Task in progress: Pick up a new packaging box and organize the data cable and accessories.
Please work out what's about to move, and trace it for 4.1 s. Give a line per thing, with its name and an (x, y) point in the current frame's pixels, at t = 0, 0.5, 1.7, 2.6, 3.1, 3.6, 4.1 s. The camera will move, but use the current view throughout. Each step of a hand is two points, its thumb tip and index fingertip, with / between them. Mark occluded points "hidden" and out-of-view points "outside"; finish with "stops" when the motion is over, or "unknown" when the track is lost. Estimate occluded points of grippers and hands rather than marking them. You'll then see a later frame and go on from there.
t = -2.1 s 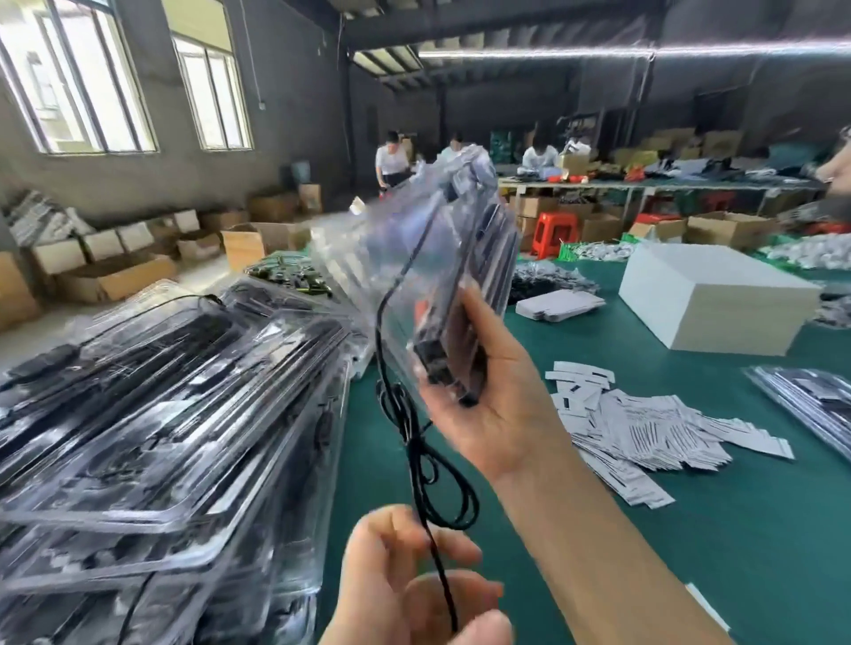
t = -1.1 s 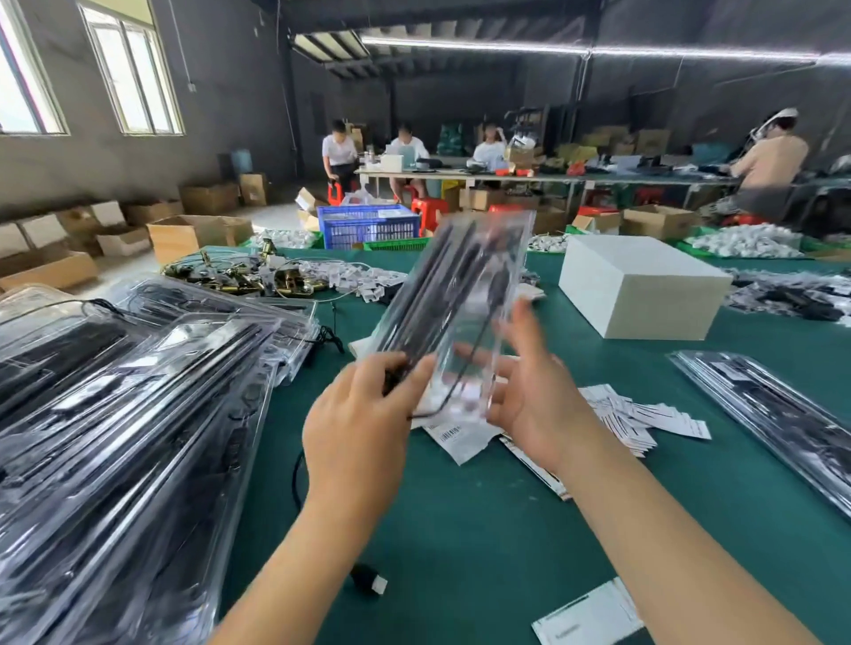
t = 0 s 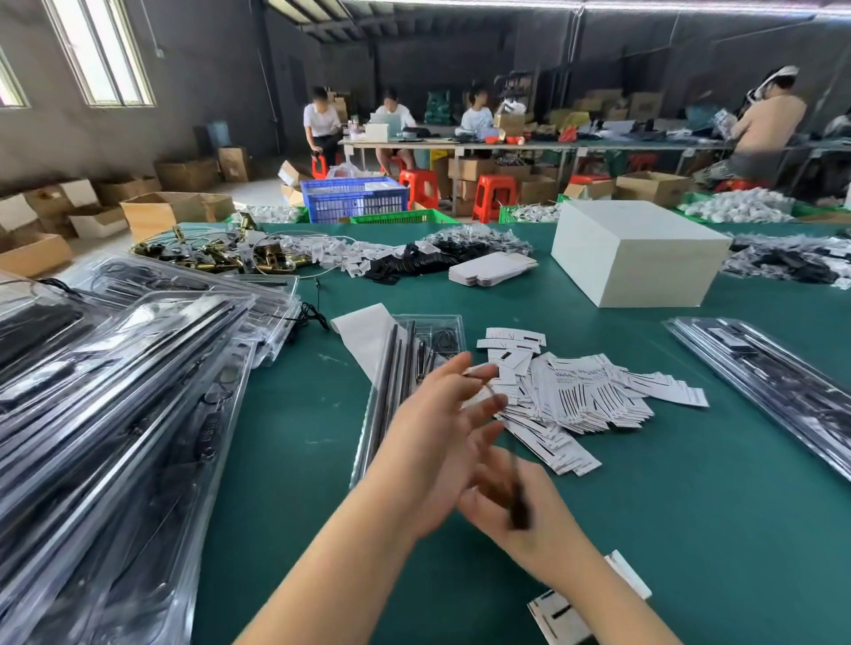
clear plastic blister pack with black light bar: (410, 379) (410, 379) (422, 407) (389, 401) stops
black USB cable: (508, 485) (412, 469) (545, 456) (535, 462) (475, 411) (487, 421) (510, 426)
left hand: (492, 393)/(489, 358) (410, 396)/(431, 382) (456, 506)/(465, 462) (527, 471)/(512, 423) (467, 407)/(472, 433) (484, 411)/(472, 454) (493, 423)/(507, 406)
right hand: (454, 483)/(450, 472) (478, 452)/(506, 413) (523, 470)/(517, 470) (542, 392)/(532, 393) (524, 422)/(560, 370) (545, 404)/(534, 398) (550, 392)/(545, 409)

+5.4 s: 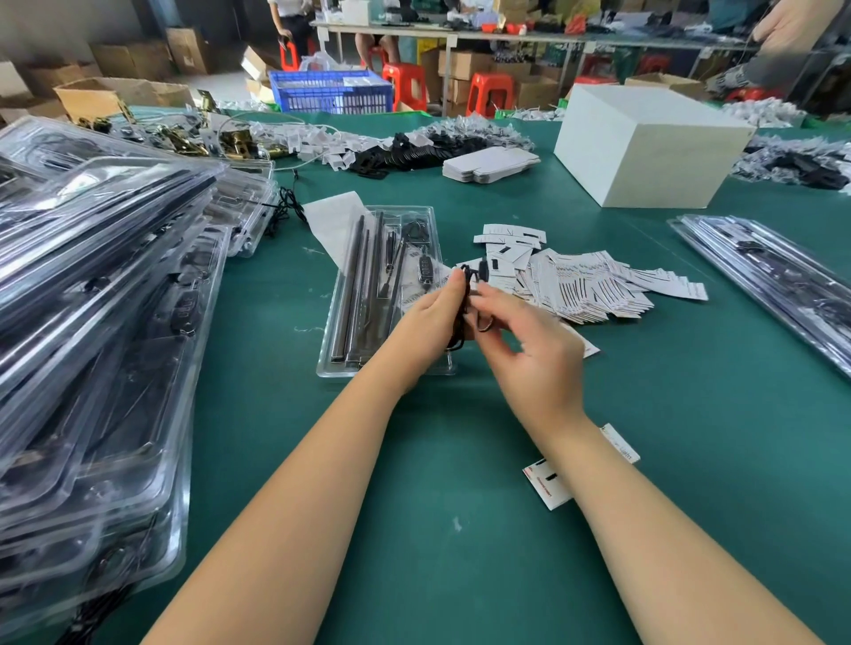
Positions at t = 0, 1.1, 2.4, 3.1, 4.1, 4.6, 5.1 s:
black USB cable: (468, 303) (483, 281) (496, 316) (445, 314) (422, 336) (406, 306) (397, 310)
left hand: (462, 269)/(490, 310) (488, 290)/(489, 304) (420, 317)/(415, 295) (406, 304)/(405, 282) (407, 309)/(396, 288) stops
right hand: (475, 322)/(472, 299) (475, 308)/(460, 332) (491, 306)/(481, 320) (445, 295)/(444, 329) (417, 312)/(432, 310) (427, 312)/(418, 320) (405, 329)/(401, 331)

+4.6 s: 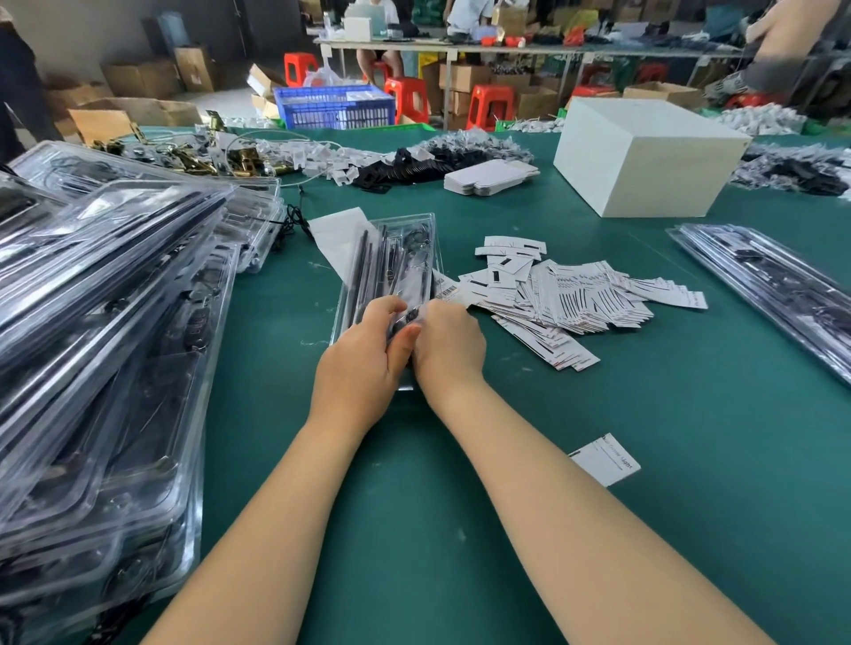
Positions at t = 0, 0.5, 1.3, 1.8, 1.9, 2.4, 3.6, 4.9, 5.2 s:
clear plastic blister pack with black light bar: (391, 293) (391, 290) (413, 296) (445, 294) (445, 295) (446, 292) (439, 292) stops
black USB cable: (410, 319) (401, 324) (425, 356) (419, 348) (417, 349) (415, 350) (426, 352) (430, 337) (430, 337)
small white printed instruction leaflet: (601, 463) (601, 463) (601, 463) (601, 463) (601, 463) (601, 463) (601, 463) (571, 474) (590, 477)
left hand: (411, 321)/(399, 304) (410, 323)/(401, 306) (413, 319)/(416, 306) (390, 326)/(410, 314) (385, 324)/(407, 312) (384, 325)/(407, 310) (425, 369)/(428, 325) stops
right hand: (431, 325)/(421, 333) (409, 342)/(405, 344) (449, 354)/(432, 341) (435, 366)/(436, 355) (438, 366)/(434, 350) (440, 372)/(404, 334) (452, 369)/(426, 334) (574, 510)/(544, 450) (564, 483)/(568, 458)

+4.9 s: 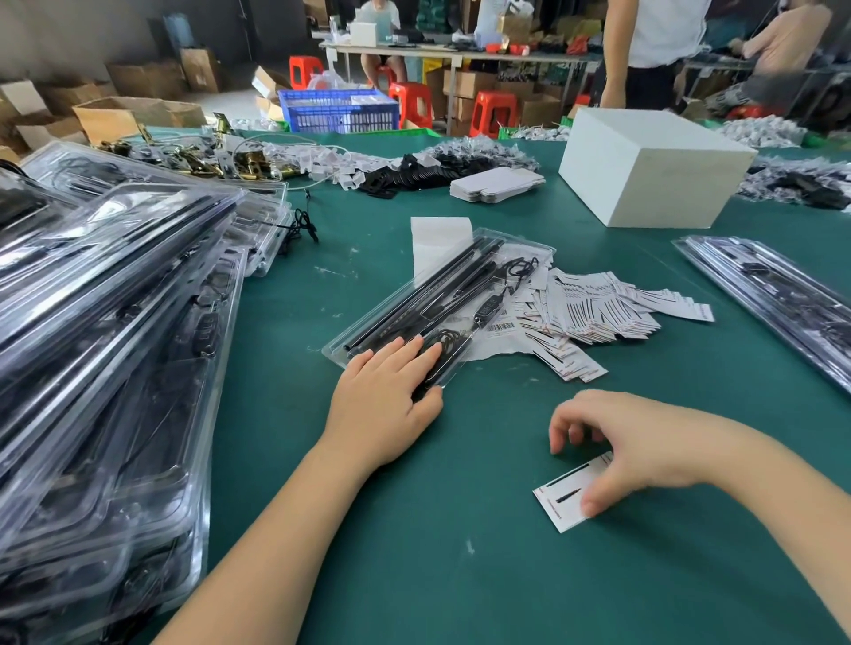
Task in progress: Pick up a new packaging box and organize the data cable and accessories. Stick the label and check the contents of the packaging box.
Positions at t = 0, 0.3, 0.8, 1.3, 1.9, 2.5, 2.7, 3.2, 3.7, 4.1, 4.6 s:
small white printed instruction leaflet: (582, 489) (602, 494) (476, 381) (476, 391) (473, 376) (458, 354) (452, 346) (443, 344) stops
right hand: (584, 525)/(553, 463) (574, 497)/(577, 472) (485, 369)/(492, 358) (476, 372)/(477, 359) (472, 360)/(464, 353) (472, 340)/(480, 338) (471, 336)/(479, 333) (462, 343)/(463, 346) (448, 382)/(433, 363) (483, 379)/(454, 362) (488, 347)/(458, 320)

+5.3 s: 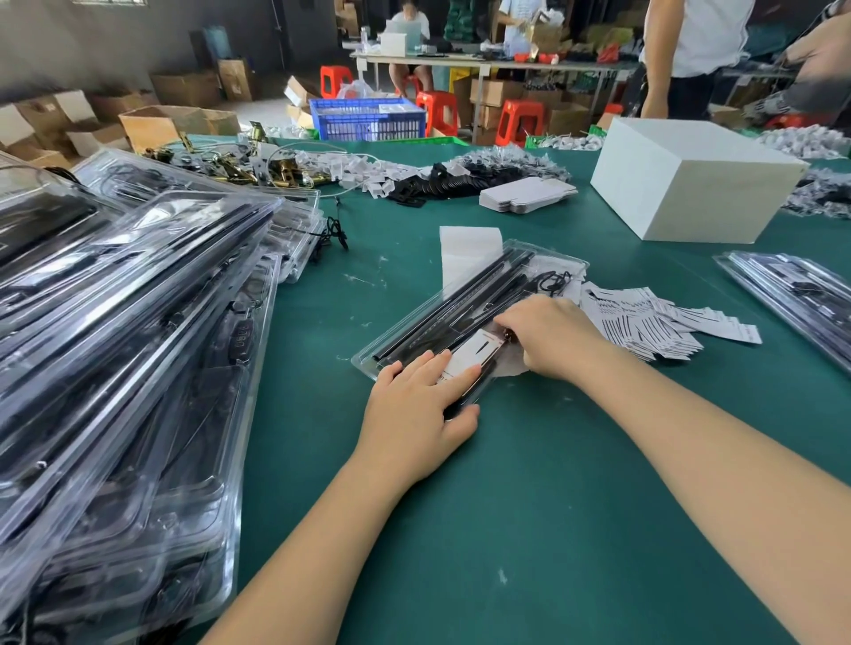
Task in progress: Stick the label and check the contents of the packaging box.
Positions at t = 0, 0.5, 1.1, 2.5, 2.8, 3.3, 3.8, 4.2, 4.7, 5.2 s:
clear plastic blister pack with black light bar: (476, 315) (476, 314) (475, 314) (491, 316) stops
small white printed instruction leaflet: (471, 358) (472, 355) (470, 351) (501, 349) (499, 348) (501, 351) (501, 354) (501, 363) (507, 352) (507, 352)
left hand: (469, 396)/(478, 356) (470, 396)/(478, 356) (470, 395)/(478, 355) (468, 375)/(471, 380) (474, 381)/(467, 385) (466, 373)/(465, 389) (470, 387)/(465, 396) (483, 406)/(469, 406) (485, 401)/(475, 401) (479, 407)/(471, 401)
right hand: (526, 335)/(498, 323) (522, 335)/(506, 323) (511, 367)/(479, 338) (539, 377)/(509, 351) (535, 376)/(505, 353) (533, 380)/(507, 355) (533, 382)/(505, 361) (533, 383)/(503, 364) (489, 402)/(491, 392) (487, 384)/(488, 385)

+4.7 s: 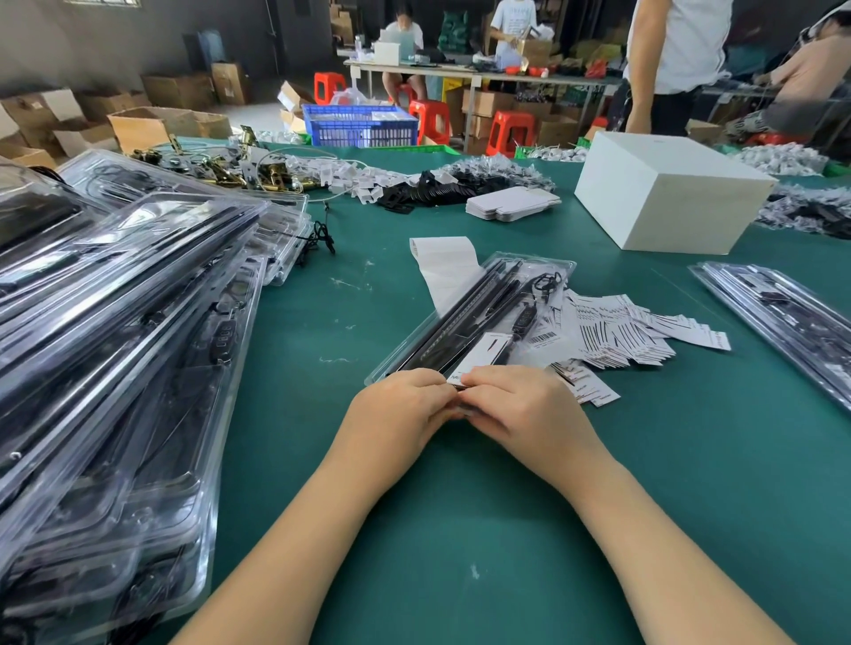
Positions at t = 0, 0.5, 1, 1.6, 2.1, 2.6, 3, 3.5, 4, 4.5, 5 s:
small white printed instruction leaflet: (481, 356) (481, 356) (481, 356) (481, 356) (481, 356) (481, 356) (481, 356) (481, 356) (482, 352) (480, 358) (475, 340)
left hand: (463, 402)/(454, 402) (457, 408)/(449, 402) (442, 395)/(451, 397) (443, 395)/(448, 396) (444, 401)/(445, 406) (444, 407)/(446, 409) (446, 402)/(444, 402) (441, 402)/(441, 403) (446, 391)/(444, 397) (444, 391)/(444, 398) (439, 389)/(437, 387)
right hand: (467, 404)/(470, 394) (465, 386)/(467, 387) (464, 381)/(470, 385) (464, 385)/(469, 384) (464, 394)/(471, 391) (462, 396)/(470, 396) (463, 395)/(468, 390) (464, 398)/(467, 385) (476, 395)/(485, 369) (505, 375)/(505, 369) (523, 373)/(523, 330)

